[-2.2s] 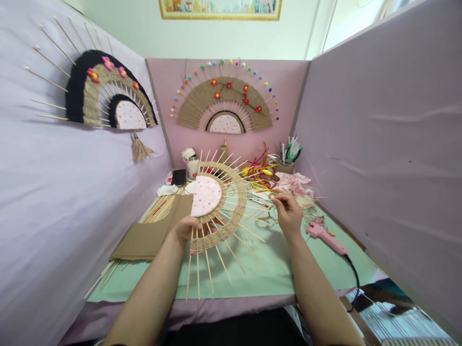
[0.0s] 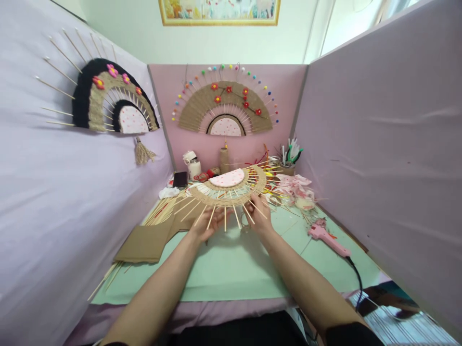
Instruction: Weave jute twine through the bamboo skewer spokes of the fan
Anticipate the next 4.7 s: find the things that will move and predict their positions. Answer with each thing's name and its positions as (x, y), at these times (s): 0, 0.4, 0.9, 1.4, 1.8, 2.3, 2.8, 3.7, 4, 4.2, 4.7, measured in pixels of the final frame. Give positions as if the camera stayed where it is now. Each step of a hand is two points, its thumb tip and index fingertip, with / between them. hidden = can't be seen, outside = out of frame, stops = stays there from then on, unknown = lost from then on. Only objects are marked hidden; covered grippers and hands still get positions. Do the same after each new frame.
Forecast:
woven bamboo skewer fan: (229, 187) (225, 189) (216, 190) (216, 191) (210, 185) (203, 181) (213, 187) (201, 186) (206, 186) (215, 189) (217, 191)
jute twine strand: (247, 224) (238, 224) (240, 226) (241, 224) (250, 201) (291, 201) (280, 206) (254, 219) stops
left hand: (217, 211)/(222, 203) (212, 200)/(221, 190) (197, 196)/(209, 187) (205, 202)/(207, 187) (200, 203)/(201, 185) (192, 200)/(194, 184) (203, 204)/(202, 185) (199, 201)/(195, 185) (201, 202)/(199, 185) (205, 204)/(205, 186) (197, 201)/(207, 188)
right hand: (252, 193)/(254, 197) (243, 200)/(242, 200) (231, 211)/(231, 211) (237, 210)/(239, 215) (256, 202)/(255, 204) (301, 200)/(308, 195) unknown

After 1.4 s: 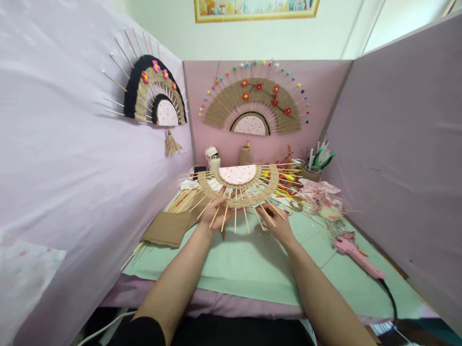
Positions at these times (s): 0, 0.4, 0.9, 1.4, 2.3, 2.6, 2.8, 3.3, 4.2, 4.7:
woven bamboo skewer fan: (238, 186) (232, 181) (227, 176) (235, 183) (224, 180) (229, 181) (238, 185) (240, 187) (231, 183) (231, 183)
jute twine strand: (262, 223) (272, 202) (315, 207) (304, 211) (276, 220) (276, 220) (276, 218) (275, 220) stops
left hand: (227, 196)/(229, 182) (222, 196)/(223, 180) (214, 193)/(217, 178) (224, 198)/(225, 180) (221, 195)/(218, 178) (223, 196)/(222, 179) (227, 198)/(227, 181) (220, 194)/(230, 183) (217, 194)/(225, 182) (218, 194)/(225, 181)
right hand: (259, 208)/(259, 214) (278, 202)/(276, 204) (327, 207)/(336, 203) unknown

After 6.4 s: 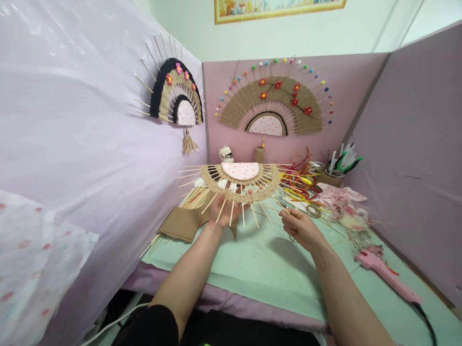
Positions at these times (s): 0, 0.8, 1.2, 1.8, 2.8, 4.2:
woven bamboo skewer fan: (240, 182) (242, 180) (242, 179) (241, 179) (247, 181) (258, 189)
left hand: (227, 190)/(235, 180) (228, 191)/(235, 179) (229, 192)/(235, 179) (229, 192)/(234, 179) (229, 192)/(237, 179) (238, 198)/(247, 185)

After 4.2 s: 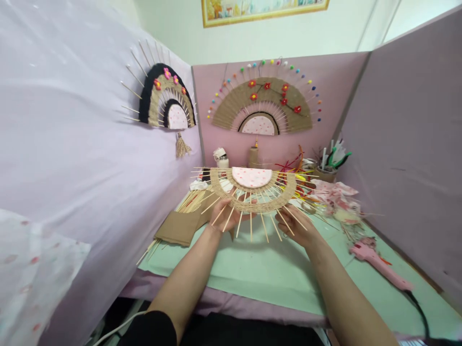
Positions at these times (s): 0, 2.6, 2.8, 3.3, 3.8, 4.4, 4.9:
jute twine strand: (282, 226) (297, 230) (293, 229) stops
left hand: (233, 199)/(241, 186) (223, 192)/(233, 187) (223, 196)/(233, 187) (224, 198)/(236, 190) stops
right hand: (282, 207)/(286, 212) (307, 198)/(306, 199) (297, 200)/(292, 197) (302, 196)/(292, 194) (301, 197)/(286, 198) (300, 197)/(287, 201) (301, 196)/(288, 201)

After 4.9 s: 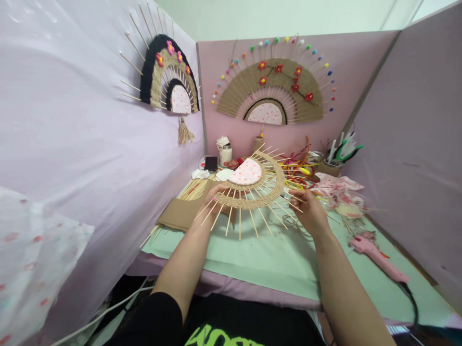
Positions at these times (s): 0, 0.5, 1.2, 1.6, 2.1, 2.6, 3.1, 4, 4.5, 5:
jute twine strand: (293, 220) (292, 220) (292, 220) (294, 221) (295, 220) (295, 220) (297, 221) (306, 223) stops
right hand: (307, 188)/(293, 192) (306, 188)/(293, 192) (293, 194)/(291, 195) (301, 191)/(297, 189) (301, 194)/(298, 190) (302, 194)/(298, 190) (304, 196)/(301, 191) (315, 198)/(311, 189) (318, 195)/(325, 189) (321, 193)/(328, 188)

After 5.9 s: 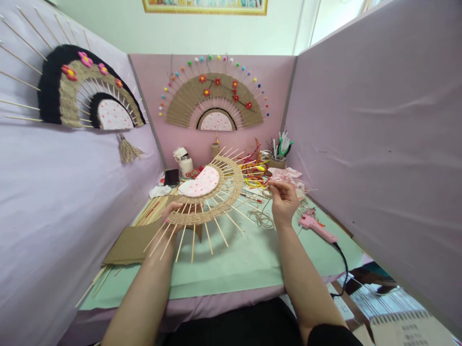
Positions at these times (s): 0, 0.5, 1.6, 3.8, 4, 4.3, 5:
woven bamboo skewer fan: (206, 193) (209, 195) (202, 197) hidden (207, 209) (207, 214) (238, 182)
jute twine strand: (263, 217) (262, 216) (258, 217) (255, 218) (255, 219) (255, 222) (256, 216)
left hand: (183, 204)/(194, 194) (181, 206)/(194, 197) (167, 192)/(187, 193) unknown
right hand: (272, 187)/(274, 183) (260, 188)/(267, 184) (252, 193)/(258, 189) (253, 191)/(256, 191) (253, 190)/(251, 192) (251, 194)/(243, 199) (260, 185)/(255, 185)

